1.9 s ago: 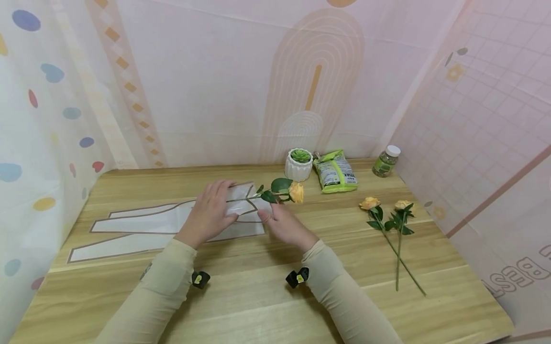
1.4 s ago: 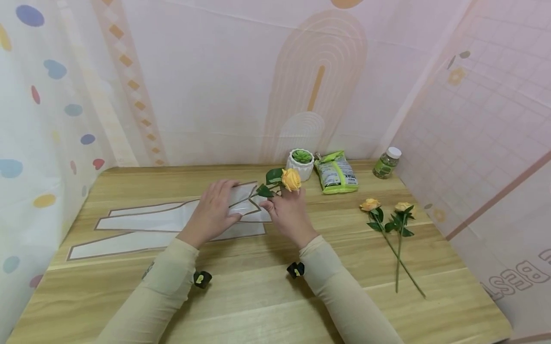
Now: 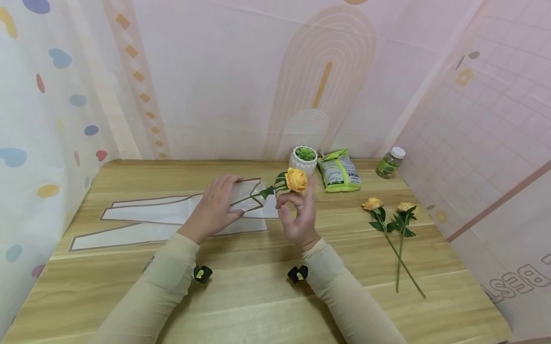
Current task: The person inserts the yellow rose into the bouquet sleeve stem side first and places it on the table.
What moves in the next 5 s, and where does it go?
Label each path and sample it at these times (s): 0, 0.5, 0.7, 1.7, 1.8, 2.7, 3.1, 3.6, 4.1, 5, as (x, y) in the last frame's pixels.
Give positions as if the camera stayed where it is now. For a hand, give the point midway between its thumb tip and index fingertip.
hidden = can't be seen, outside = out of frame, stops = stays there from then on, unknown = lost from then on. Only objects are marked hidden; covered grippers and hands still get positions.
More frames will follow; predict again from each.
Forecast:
yellow rose: (277, 187) (254, 193) (254, 194) (244, 193) (244, 193) (245, 196) (244, 198) (242, 202) (243, 208) (205, 208)
left hand: (231, 194) (229, 193) (228, 192) (230, 194) (230, 195) (233, 203) (231, 200) (234, 202) (237, 205) (245, 209)
right hand: (282, 188) (262, 191) (261, 190) (248, 194) (250, 193) (252, 195) (250, 199) (247, 202) (247, 208) (238, 217)

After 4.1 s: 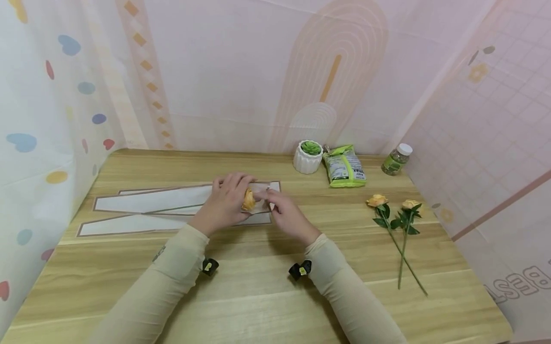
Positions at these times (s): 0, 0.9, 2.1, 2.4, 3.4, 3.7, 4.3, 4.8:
yellow rose: (247, 201) (210, 200) (227, 195) (227, 191) (237, 193) (245, 194) (243, 189) (249, 162)
clear bouquet sleeve: (182, 199) (192, 199) (212, 199) (214, 197) (222, 200) (224, 202) (221, 198) (235, 162)
left hand: (242, 198) (249, 202) (225, 190) (225, 184) (215, 189) (204, 201) (197, 190) (174, 168)
right hand: (251, 201) (242, 210) (274, 187) (269, 185) (273, 186) (280, 184) (263, 180) (263, 163)

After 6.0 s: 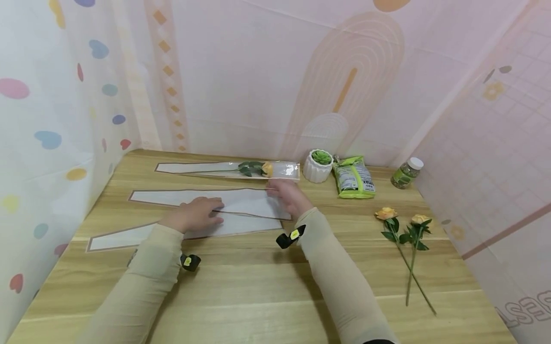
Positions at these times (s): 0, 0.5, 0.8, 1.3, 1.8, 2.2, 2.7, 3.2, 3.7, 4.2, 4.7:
clear bouquet sleeve: (222, 202) (227, 207) (232, 211) (234, 213) (234, 213) (235, 214) (234, 214) (238, 215) (217, 213) (214, 210) (210, 206)
left hand: (212, 211) (214, 218) (217, 221) (219, 222) (219, 226) (219, 225) (218, 226) (227, 209) (248, 209) (236, 199) (236, 201)
right hand: (257, 182) (275, 203) (282, 211) (285, 213) (275, 219) (277, 214) (284, 196) (273, 199) (249, 207) (250, 199) (245, 210)

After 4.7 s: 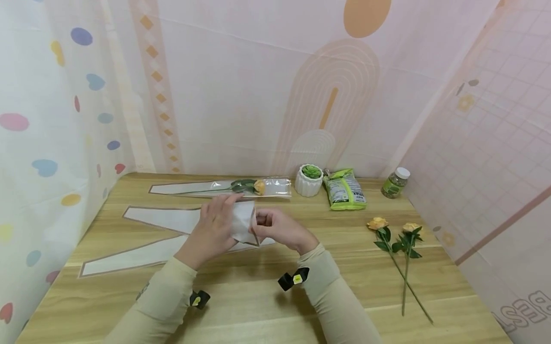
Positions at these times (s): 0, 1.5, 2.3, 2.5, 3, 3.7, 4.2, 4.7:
clear bouquet sleeve: (200, 221) (212, 220) (235, 210) (240, 209) (233, 204) (234, 213) stops
left hand: (228, 216) (229, 215) (213, 207) (204, 204) (164, 199) (225, 212) (210, 210) (222, 209)
right hand: (237, 224) (250, 209) (269, 204) (275, 202) (288, 200) (267, 202) (268, 201) (261, 203)

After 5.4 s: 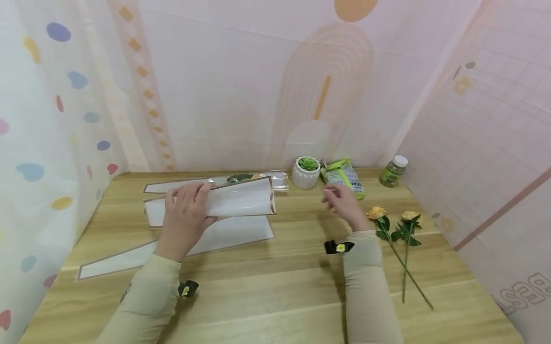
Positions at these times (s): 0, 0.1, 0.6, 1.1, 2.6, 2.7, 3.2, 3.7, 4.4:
yellow rose: (408, 238) (408, 238) (412, 226) (412, 225) (409, 183) (409, 183) (407, 182) (412, 176) (386, 168)
yellow rose: (390, 242) (390, 242) (390, 242) (383, 223) (426, 272) stops
right hand: (311, 190) (331, 194) (374, 233) (379, 229) (398, 181) (399, 179) (394, 180) (396, 175) (375, 165)

